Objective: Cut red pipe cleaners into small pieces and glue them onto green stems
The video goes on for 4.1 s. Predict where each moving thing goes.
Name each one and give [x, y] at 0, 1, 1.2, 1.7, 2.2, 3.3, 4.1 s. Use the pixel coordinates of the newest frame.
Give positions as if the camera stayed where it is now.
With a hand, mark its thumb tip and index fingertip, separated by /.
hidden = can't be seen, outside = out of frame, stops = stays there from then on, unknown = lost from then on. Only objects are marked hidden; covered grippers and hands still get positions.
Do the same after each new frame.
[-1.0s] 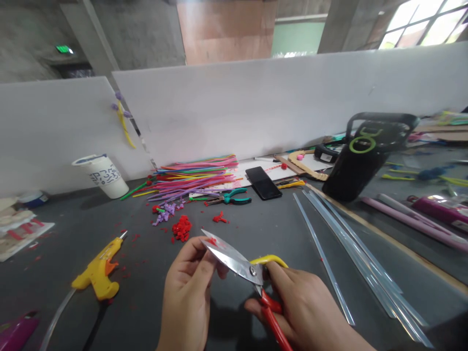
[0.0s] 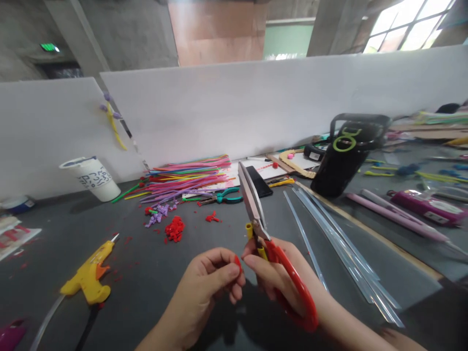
scissors with red and yellow handles: [263, 237] [254, 251] [250, 261] [255, 269] [254, 269] [264, 245] [254, 245]
small red pipe cleaner piece: [237, 262] [226, 253] [212, 245] [212, 242] [211, 239] [236, 266] [244, 279]
left hand: [241, 264]/[241, 270] [232, 258]/[230, 262] [220, 249]/[220, 254] [214, 252]/[217, 247] [215, 248]/[218, 247] [241, 270]/[240, 275] [250, 286]/[246, 287]
right hand: [245, 260]/[247, 266] [241, 276]/[254, 271] [243, 293]/[259, 274] [246, 293]/[267, 275] [246, 291]/[266, 276] [249, 266]/[254, 275] [244, 272]/[248, 276]

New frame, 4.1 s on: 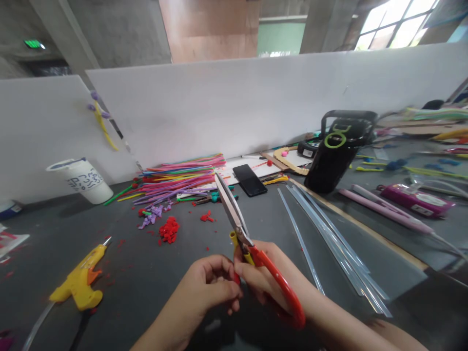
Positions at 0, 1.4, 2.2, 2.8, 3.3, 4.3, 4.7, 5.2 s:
scissors with red and yellow handles: [246, 244] [246, 268] [245, 270] [259, 238] [249, 240] [249, 236] [247, 246] [246, 267]
small red pipe cleaner piece: [237, 279] [203, 242] [201, 241] [230, 263] [237, 270] [234, 264] [236, 267] [201, 243]
left hand: [243, 285]/[239, 286] [207, 248]/[208, 251] [206, 249]/[206, 252] [235, 269]/[232, 273] [238, 267]/[239, 284] [235, 263]/[234, 273] [242, 270]/[236, 274] [206, 249]/[203, 248]
right hand: [237, 271]/[241, 275] [235, 291]/[257, 279] [235, 288]/[256, 284] [242, 260]/[244, 266] [235, 264]/[238, 269] [236, 260]/[239, 267] [238, 267]/[242, 271] [237, 298]/[255, 280]

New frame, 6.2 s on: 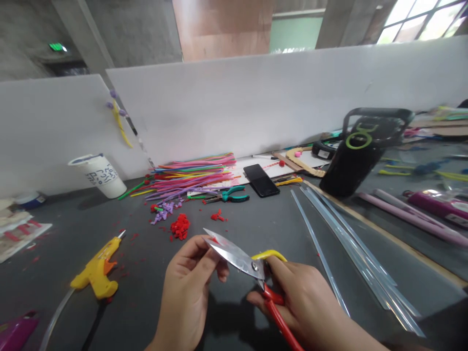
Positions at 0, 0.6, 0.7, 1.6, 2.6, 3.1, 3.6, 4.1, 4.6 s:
scissors with red and yellow handles: [258, 272] [257, 270] [267, 268] [268, 237] [266, 227] [274, 218] [269, 223] [257, 237] [258, 248]
small red pipe cleaner piece: [214, 241] [215, 243] [219, 243] [252, 269] hidden hidden hidden hidden hidden
small red pipe cleaner piece: hidden hidden hidden hidden hidden hidden [219, 230] [244, 266] [250, 273]
left hand: [220, 247]/[220, 249] [219, 246]/[218, 249] [223, 249]/[222, 252] [258, 280]/[254, 290] [178, 223]/[177, 229] [212, 221]/[216, 222] [222, 221]/[222, 229] [248, 274]/[239, 264] [254, 277]/[250, 276]
right hand: [249, 293]/[269, 287] [250, 287]/[272, 289] [254, 278]/[274, 287] [253, 260]/[257, 264] [254, 244]/[263, 253] [260, 233]/[267, 243] [259, 242]/[267, 251] [247, 260]/[250, 264] [257, 275]/[260, 275]

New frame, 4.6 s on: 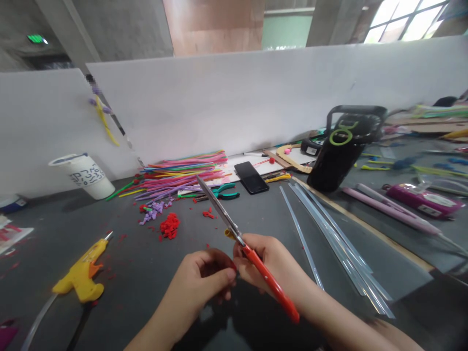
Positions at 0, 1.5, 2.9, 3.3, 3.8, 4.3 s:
scissors with red and yellow handles: [243, 244] [241, 264] [247, 240] [242, 244] [244, 251] [247, 265]
small red pipe cleaner piece: [235, 269] [197, 236] [236, 271] [234, 266] [208, 243] [205, 239]
left hand: [238, 272]/[234, 271] [202, 243]/[204, 245] [240, 272]/[234, 275] [235, 273]/[236, 272] [214, 248]/[214, 251] [206, 247]/[208, 245]
right hand: [241, 270]/[243, 270] [231, 286]/[253, 277] [239, 267]/[241, 270] [242, 271]/[244, 269] [236, 280]/[254, 268] [241, 293]/[259, 276]

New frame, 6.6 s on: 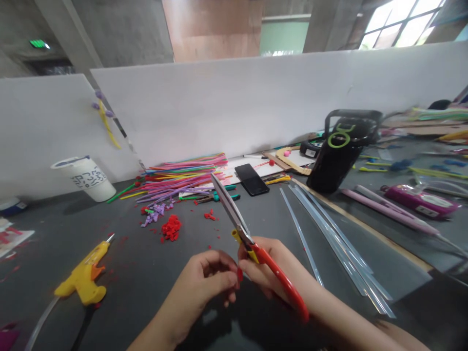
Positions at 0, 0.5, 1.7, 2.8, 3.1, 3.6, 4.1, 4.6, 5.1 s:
scissors with red and yellow handles: [248, 242] [248, 245] [244, 265] [252, 264] [255, 228] [249, 239] [265, 219] [262, 219] [255, 225]
small red pipe cleaner piece: [240, 275] [231, 260] [202, 239] [213, 246] [234, 265] [239, 269] [232, 257] stops
left hand: [241, 277]/[238, 278] [234, 263]/[230, 268] [206, 246]/[208, 247] [215, 249]/[214, 253] [238, 267]/[237, 275] [241, 267]/[243, 283] [235, 263]/[233, 272] [236, 265]/[231, 273] [232, 264]/[230, 276]
right hand: [241, 270]/[244, 271] [237, 268]/[249, 268] [239, 285]/[254, 277] [241, 276]/[258, 282] [242, 258]/[239, 259] [238, 265]/[240, 268] [241, 240]/[245, 249] [243, 241]/[248, 250] [237, 246]/[246, 256]

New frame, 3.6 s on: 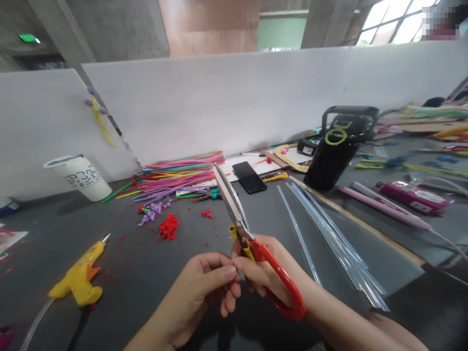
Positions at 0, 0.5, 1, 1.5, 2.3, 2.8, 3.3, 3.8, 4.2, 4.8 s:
scissors with red and yellow handles: [246, 237] [262, 217] [260, 216] [252, 223] [249, 226] [244, 234] [244, 253] [255, 264] [253, 241] [244, 245]
small red pipe cleaner piece: [236, 267] [230, 256] [230, 259] [230, 258] [232, 262] [234, 265] [207, 244] [216, 255] [238, 276] [238, 272]
left hand: [239, 265]/[240, 281] [232, 261]/[230, 270] [233, 263]/[229, 272] [229, 263]/[227, 274] [237, 267]/[233, 275] [236, 268]/[233, 274] [206, 247]/[206, 249] [218, 255]/[218, 264] [239, 275]/[237, 285] [243, 276]/[239, 277]
right hand: [235, 263]/[238, 266] [238, 239]/[243, 247] [241, 239]/[246, 248] [235, 244]/[244, 254] [237, 251]/[235, 258] [234, 258]/[237, 263] [231, 287]/[249, 268] [241, 279]/[248, 277] [237, 266]/[241, 271] [242, 271]/[244, 270]

